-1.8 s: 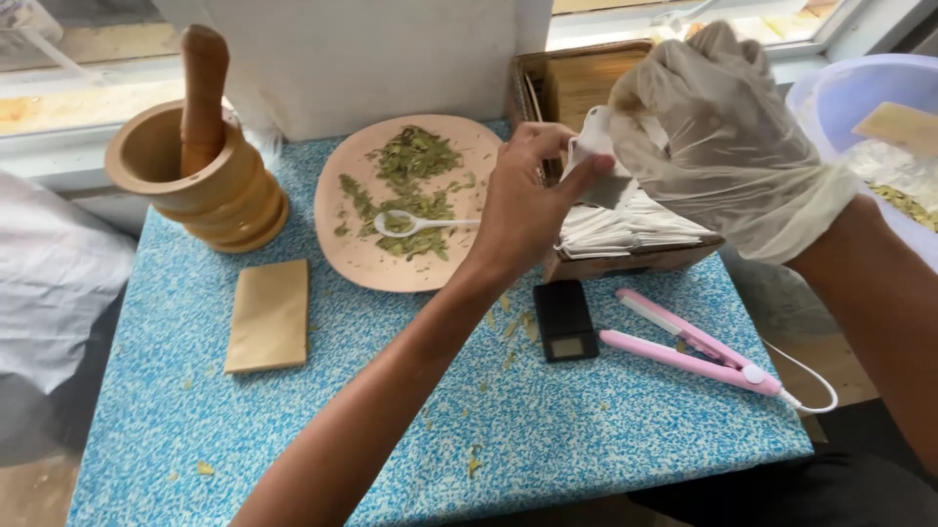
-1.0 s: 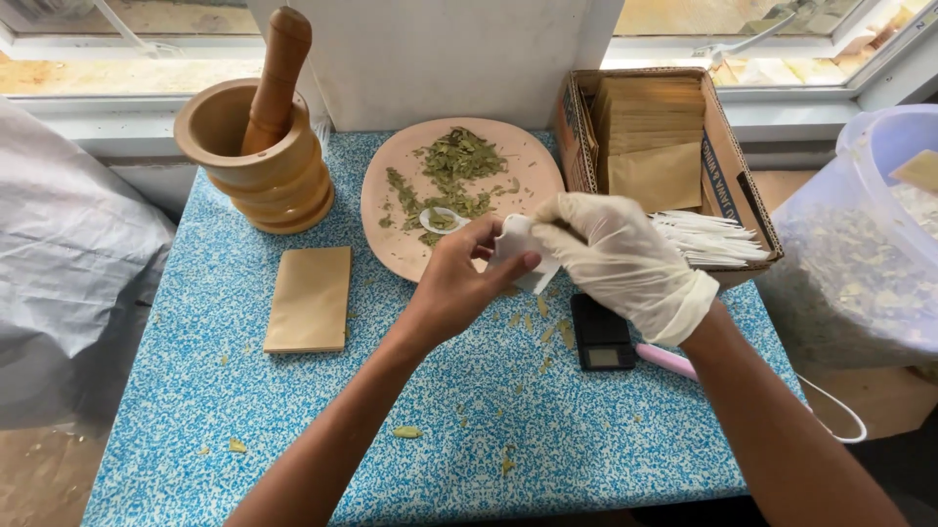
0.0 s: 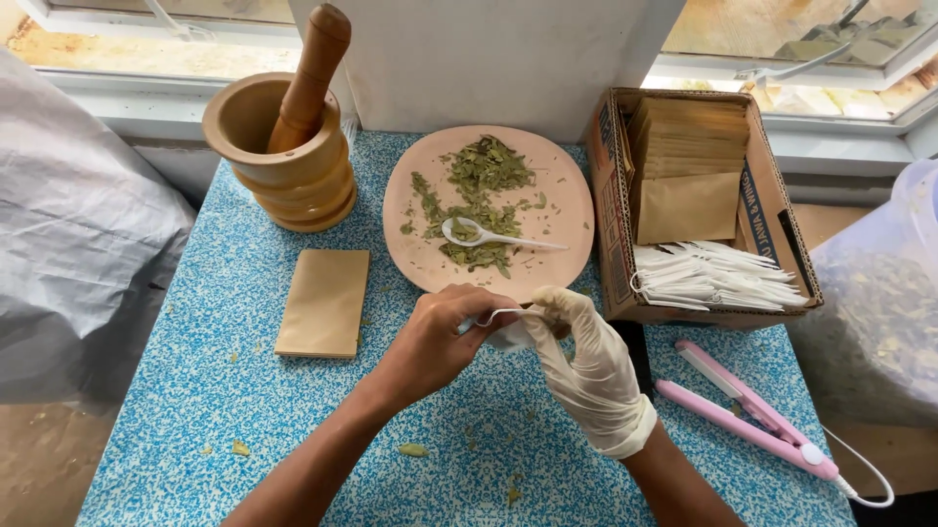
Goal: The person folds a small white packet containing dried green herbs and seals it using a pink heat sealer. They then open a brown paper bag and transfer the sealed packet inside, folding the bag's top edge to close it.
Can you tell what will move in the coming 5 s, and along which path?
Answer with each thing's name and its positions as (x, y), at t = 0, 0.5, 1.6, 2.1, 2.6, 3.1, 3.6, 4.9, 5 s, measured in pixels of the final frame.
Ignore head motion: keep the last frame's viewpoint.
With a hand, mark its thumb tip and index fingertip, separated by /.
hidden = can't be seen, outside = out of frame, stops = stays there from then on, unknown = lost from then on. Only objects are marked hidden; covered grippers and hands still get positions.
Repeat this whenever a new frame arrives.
small white herb packet: (507, 326) (508, 324) (499, 323) (498, 324) (503, 326) (503, 327) (515, 328) (513, 340) (510, 347)
left hand: (503, 324)/(520, 307) (507, 313)/(516, 304) (507, 320)/(511, 309) (505, 321)/(509, 309) (505, 327)/(511, 313) (504, 334)/(523, 291) (505, 331)/(530, 281) (517, 316)/(525, 318) (514, 312)/(521, 314)
right hand: (532, 322)/(543, 293) (541, 310)/(537, 289) (526, 321)/(521, 302) (521, 330)/(512, 310) (525, 325)/(520, 310) (510, 329)/(509, 314) (514, 324)/(530, 318) (521, 323)/(520, 319) (523, 325)/(522, 318)

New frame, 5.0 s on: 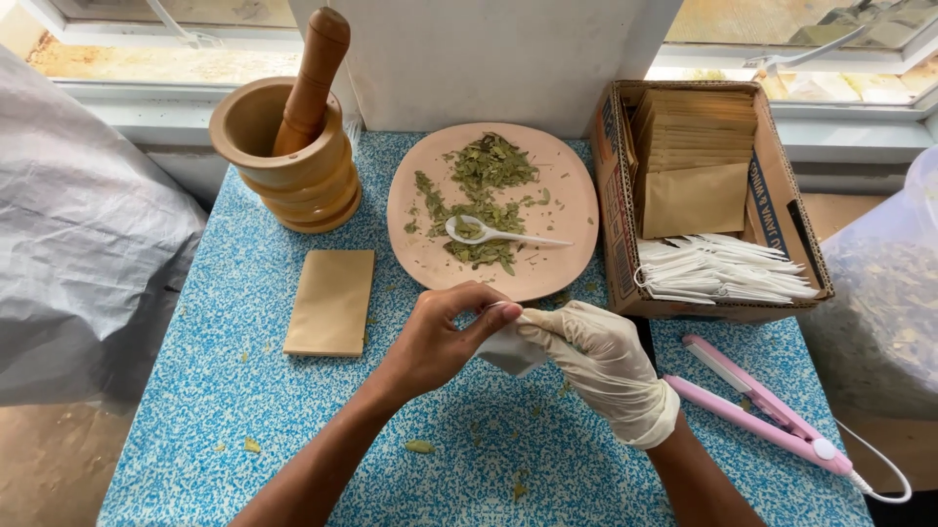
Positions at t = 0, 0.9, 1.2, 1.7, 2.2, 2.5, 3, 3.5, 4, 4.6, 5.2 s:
small white herb packet: (511, 346) (529, 335) (522, 340) (528, 333) (540, 339) (536, 331) (519, 296) (527, 307) (532, 311) (521, 303) (534, 313)
left hand: (515, 310)/(522, 313) (517, 317)/(525, 313) (516, 315)/(523, 308) (511, 320)/(523, 311) (512, 311)/(528, 301) (524, 337)/(530, 334) (492, 291)/(501, 289) (504, 303)/(510, 300) (506, 313)/(511, 311) (498, 302)/(503, 301) (506, 316)/(514, 313)
right hand: (525, 323)/(523, 317) (512, 337)/(520, 311) (521, 323)/(527, 315) (530, 316)/(540, 305) (533, 317)/(531, 305) (530, 320)/(529, 303) (503, 332)/(509, 308) (496, 330)/(498, 315) (493, 329)/(496, 319) (495, 349)/(501, 315) (494, 344)/(502, 325)

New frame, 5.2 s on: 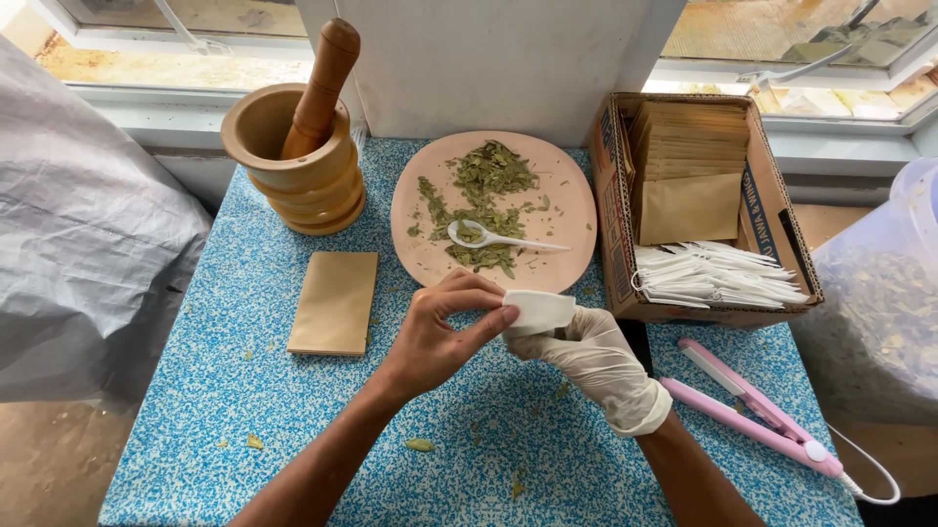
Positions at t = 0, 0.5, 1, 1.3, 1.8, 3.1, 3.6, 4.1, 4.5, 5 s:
left hand: (509, 314)/(517, 311) (507, 307)/(511, 309) (504, 303)/(510, 306) (505, 304)/(511, 308) (518, 316)/(518, 322) (529, 328)/(536, 320) (527, 323)/(535, 316) stops
right hand: (496, 342)/(504, 324) (500, 356)/(504, 339) (503, 337)/(504, 329) (500, 355)/(504, 335) (521, 321)/(535, 287) (529, 309)/(535, 308) (533, 306)/(541, 304) (538, 298)/(545, 301) (543, 299)/(550, 302) (567, 292)/(555, 277)

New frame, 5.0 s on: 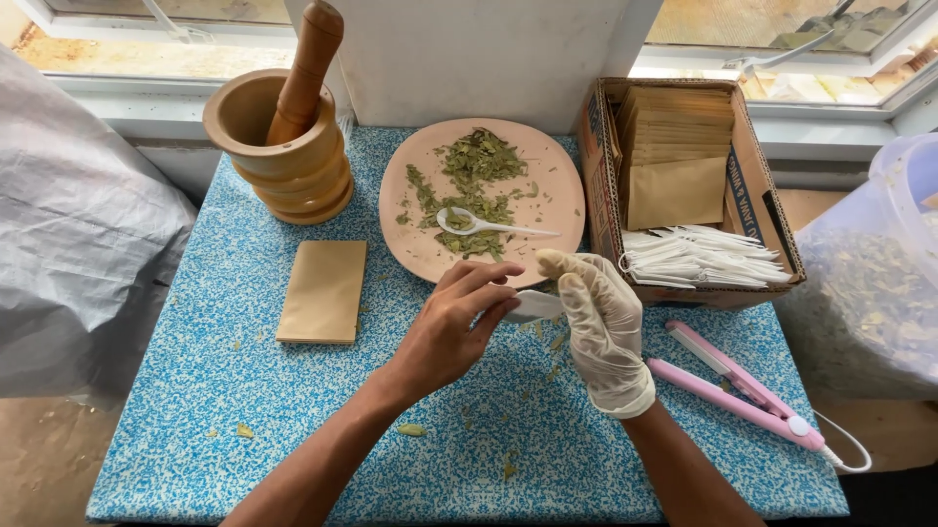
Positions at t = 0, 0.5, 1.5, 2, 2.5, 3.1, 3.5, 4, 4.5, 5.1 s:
small white herb packet: (535, 305) (536, 299) (535, 293) (504, 266) (531, 278) (532, 278) (530, 278) (528, 283) (533, 284) (527, 302)
pink heat sealer: (734, 388) (734, 388) (711, 355) (578, 241) (574, 288) (571, 288) (565, 287) (573, 289) stops
left hand: (513, 300)/(521, 300) (517, 304)/(516, 289) (512, 304)/(513, 285) (481, 272)/(483, 257) (500, 287)/(497, 274) (498, 283)/(500, 282) (498, 284)/(502, 282) (503, 294)/(502, 279) (504, 295)/(504, 279) (508, 300)/(510, 282)
right hand: (555, 273)/(543, 259) (604, 330)/(606, 297) (684, 381)/(696, 320) (566, 258)/(581, 209) (553, 329)/(564, 243) (552, 315)/(566, 258) (551, 310)/(563, 258) (551, 314)/(561, 251) (550, 314)/(571, 265) (549, 314)/(571, 270)

